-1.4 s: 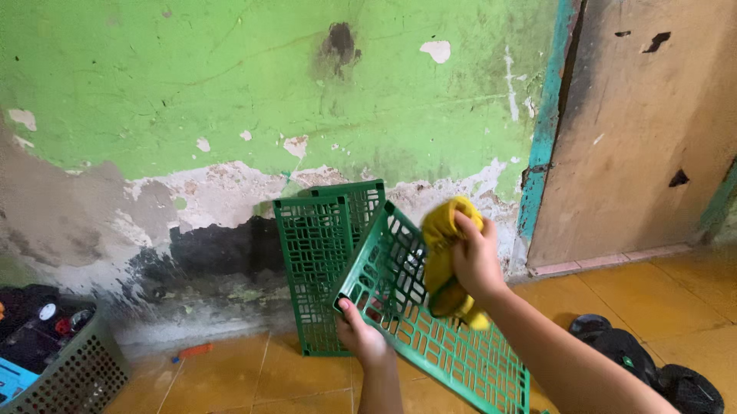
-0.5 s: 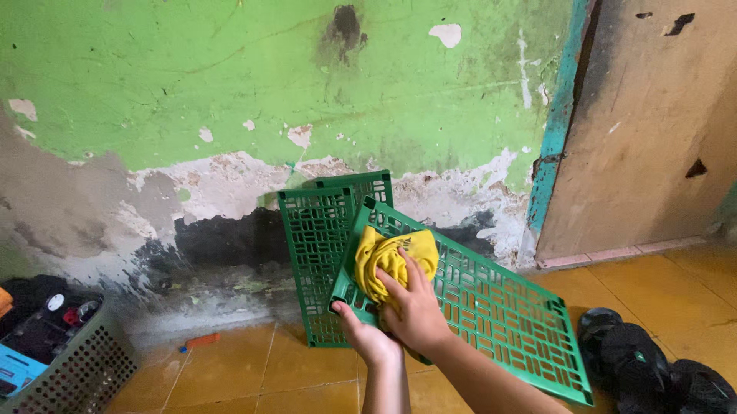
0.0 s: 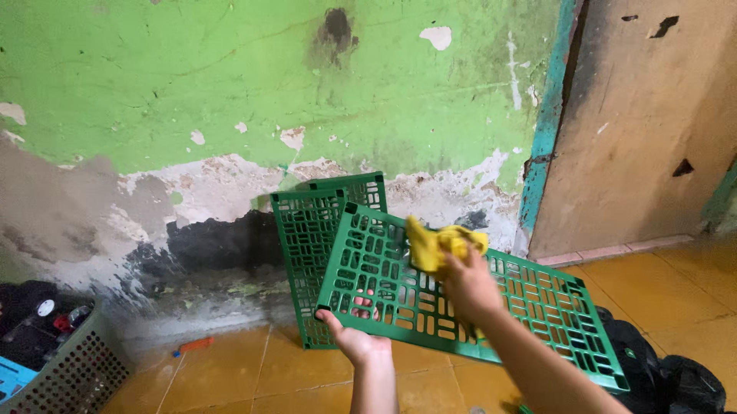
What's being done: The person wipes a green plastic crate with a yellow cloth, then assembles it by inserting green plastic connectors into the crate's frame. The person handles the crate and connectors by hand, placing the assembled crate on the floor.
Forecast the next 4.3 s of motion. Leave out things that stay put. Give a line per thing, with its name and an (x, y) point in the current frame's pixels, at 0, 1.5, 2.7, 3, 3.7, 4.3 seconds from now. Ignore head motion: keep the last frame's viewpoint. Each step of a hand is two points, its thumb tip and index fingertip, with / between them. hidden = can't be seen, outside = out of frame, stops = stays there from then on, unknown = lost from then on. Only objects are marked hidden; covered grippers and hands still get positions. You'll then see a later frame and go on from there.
green plastic lattice panel: (466, 297) (461, 290) (472, 312) (494, 319) (503, 319) (504, 317)
yellow cloth: (443, 250) (418, 288) (578, 338) (534, 306) (469, 294) (475, 294)
left hand: (317, 317)/(345, 291) (320, 314)/(342, 287) (336, 303)/(367, 294) (370, 304)/(398, 291) (403, 295)/(414, 285) (413, 295)/(418, 284)
right hand: (448, 280)/(442, 251) (431, 324)/(425, 290) (568, 341)/(599, 320) (519, 317)/(549, 291) (454, 346)/(463, 305) (465, 341)/(473, 303)

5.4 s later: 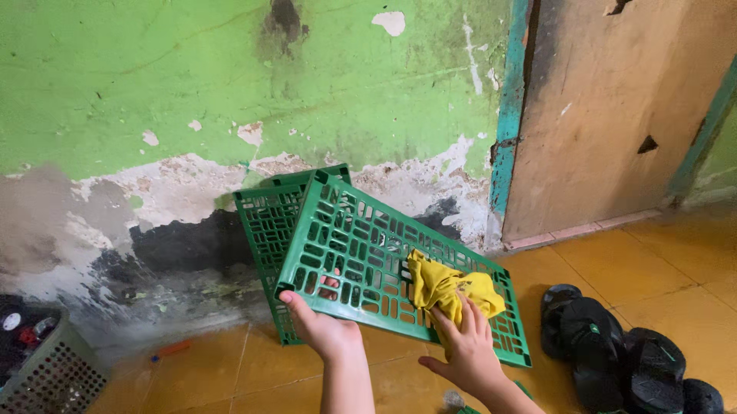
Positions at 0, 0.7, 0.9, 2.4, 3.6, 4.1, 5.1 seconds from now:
green plastic lattice panel: (403, 270) (450, 241) (445, 260) (444, 278) (356, 224) (408, 234) (429, 262)
yellow cloth: (453, 287) (453, 267) (480, 315) (506, 181) (467, 303) (460, 245) (427, 279)
left hand: (282, 298)/(303, 271) (500, 324)/(498, 292) (418, 286)/(408, 267) (407, 296)/(408, 283) (332, 277)/(343, 273) (375, 277)/(379, 274) (401, 274)/(397, 275)
right hand: (427, 358)/(434, 306) (472, 314)/(476, 295) (470, 317)/(481, 297) (491, 202)/(494, 169) (476, 329)/(469, 314) (453, 254)/(460, 222) (429, 295)/(419, 266)

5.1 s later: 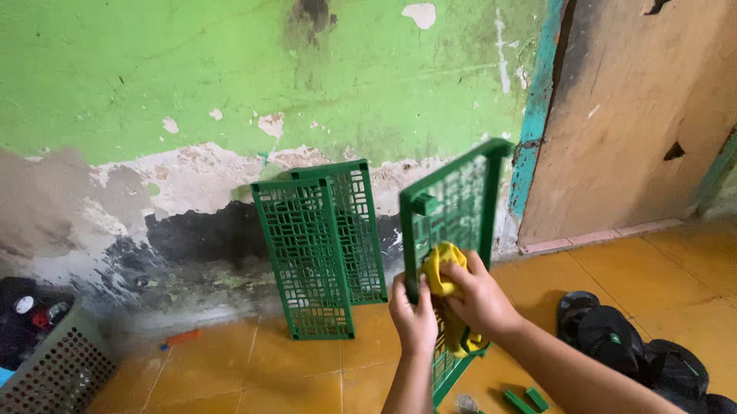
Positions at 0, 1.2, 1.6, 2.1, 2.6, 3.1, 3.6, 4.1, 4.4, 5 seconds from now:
green plastic lattice panel: (451, 265) (444, 281) (412, 253) (390, 244) (437, 273) (430, 273) (415, 269) (441, 281) (438, 279) (429, 279)
yellow cloth: (449, 282) (442, 247) (443, 325) (497, 313) (424, 229) (423, 267) (446, 321) (423, 237) (431, 229) (475, 254)
left hand: (423, 275)/(418, 277) (420, 281)/(415, 283) (366, 275)/(368, 268) (315, 284)/(332, 274) (378, 285)/(374, 266) (381, 278)/(372, 268) (349, 278)/(356, 268) (386, 278)/(388, 266) (393, 272)/(390, 265) (395, 273)/(392, 266)
right hand: (451, 298)/(442, 268) (445, 263)/(436, 239) (443, 351)/(437, 338) (499, 339)/(490, 313) (401, 246)/(388, 221) (405, 305)/(387, 285) (449, 349)/(433, 341) (407, 260)/(392, 239) (428, 233)/(420, 211) (464, 236)/(465, 209)

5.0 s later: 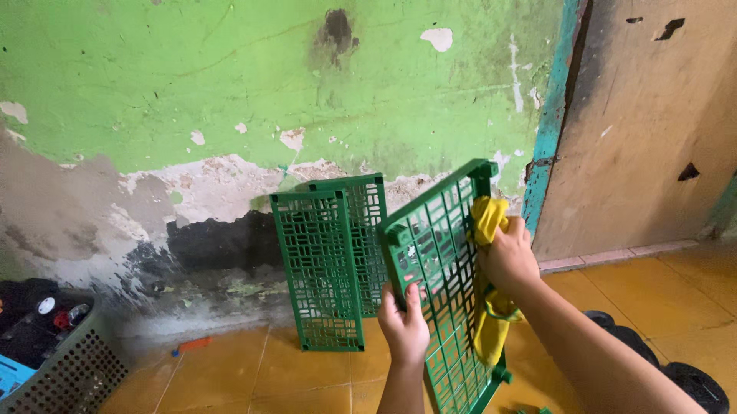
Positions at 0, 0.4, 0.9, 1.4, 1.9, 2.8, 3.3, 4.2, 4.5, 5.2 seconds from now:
green plastic lattice panel: (447, 293) (427, 285) (416, 279) (403, 265) (402, 269) (441, 294) (434, 278) (453, 292) (449, 289) (471, 303)
yellow cloth: (492, 270) (503, 291) (565, 318) (552, 340) (532, 321) (453, 304) (488, 316) (526, 341) (531, 336) (543, 308)
left hand: (413, 286)/(410, 279) (358, 283)/(368, 274) (314, 292)/(340, 282) (309, 294)/(334, 285) (320, 297)/(340, 290) (349, 303)/(369, 297) (374, 303)/(387, 286) (377, 294)/(364, 295) (390, 294)/(398, 304) (424, 303)/(427, 314)
right hand: (481, 252)/(483, 225) (506, 304)/(501, 281) (573, 328)/(563, 309) (554, 362)/(537, 337) (528, 331)/(526, 302) (458, 339)/(453, 315) (485, 348)/(487, 321) (497, 365)/(497, 320) (506, 343)/(501, 323) (518, 314)/(535, 292)

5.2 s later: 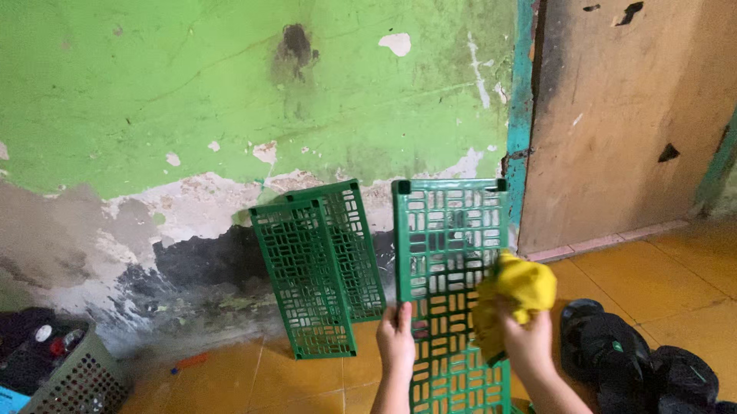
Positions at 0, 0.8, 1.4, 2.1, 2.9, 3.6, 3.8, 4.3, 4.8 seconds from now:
green plastic lattice panel: (453, 299) (413, 285) (390, 267) (398, 295) (426, 318) (432, 303) (432, 302) (424, 297) (422, 293)
yellow cloth: (515, 299) (567, 341) (593, 382) stops
short green plastic connector: hidden outside outside outside outside outside outside outside (469, 413)
left hand: (406, 303)/(411, 313) (385, 301)/(386, 307) (342, 298)/(355, 288) (336, 309)/(330, 307) (400, 314)/(371, 299) (429, 324)/(431, 297) (429, 318)/(431, 293) (430, 321)/(432, 292) (425, 314)/(428, 289)
right hand: (497, 306)/(512, 283) (554, 352)/(589, 332) (528, 308)/(551, 295) (521, 292)/(504, 287) (513, 289)/(496, 293) (501, 288)/(484, 281) (494, 328)/(485, 324) outside outside/(473, 405)

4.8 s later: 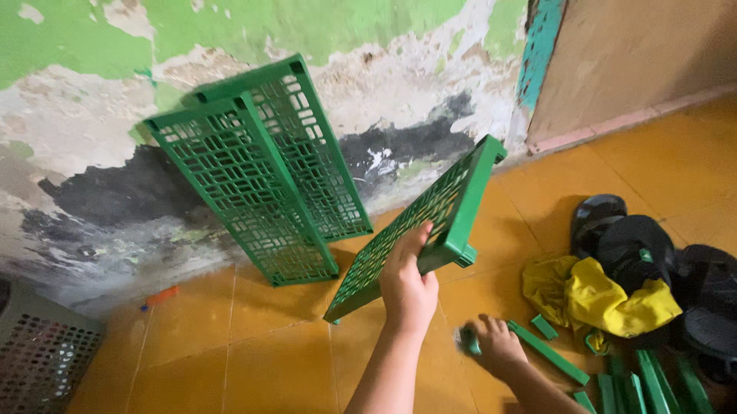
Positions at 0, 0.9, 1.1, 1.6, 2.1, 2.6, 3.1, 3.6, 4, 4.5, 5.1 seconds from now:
green plastic lattice panel: (417, 230) (410, 247) (412, 255) (428, 277) (423, 277) (428, 275) (432, 277) (432, 274) (435, 282) (450, 270) (471, 304)
short green plastic connector: (470, 340) (511, 252) (516, 249) (508, 255) (488, 275) (476, 279) (482, 276) (485, 275) (487, 314) (500, 323) (533, 382)
left hand: (422, 257)/(426, 225) (420, 245)/(390, 212) (430, 248)/(389, 208) (433, 268)/(420, 227) (439, 272)/(422, 221) (445, 273)/(430, 222) (451, 271)/(440, 227) (457, 269)/(442, 227) (454, 268)/(442, 238) (455, 258)/(471, 220) (491, 315)/(496, 300)
right hand: (472, 357)/(472, 323) (511, 252)/(521, 199) (507, 250)/(518, 206) (495, 254)/(494, 206) (483, 267)/(484, 221) (471, 270)/(473, 218) (475, 273)/(493, 201) (477, 273)/(494, 196) (594, 222)/(568, 169) (609, 176)/(581, 111) (565, 227)/(533, 203)

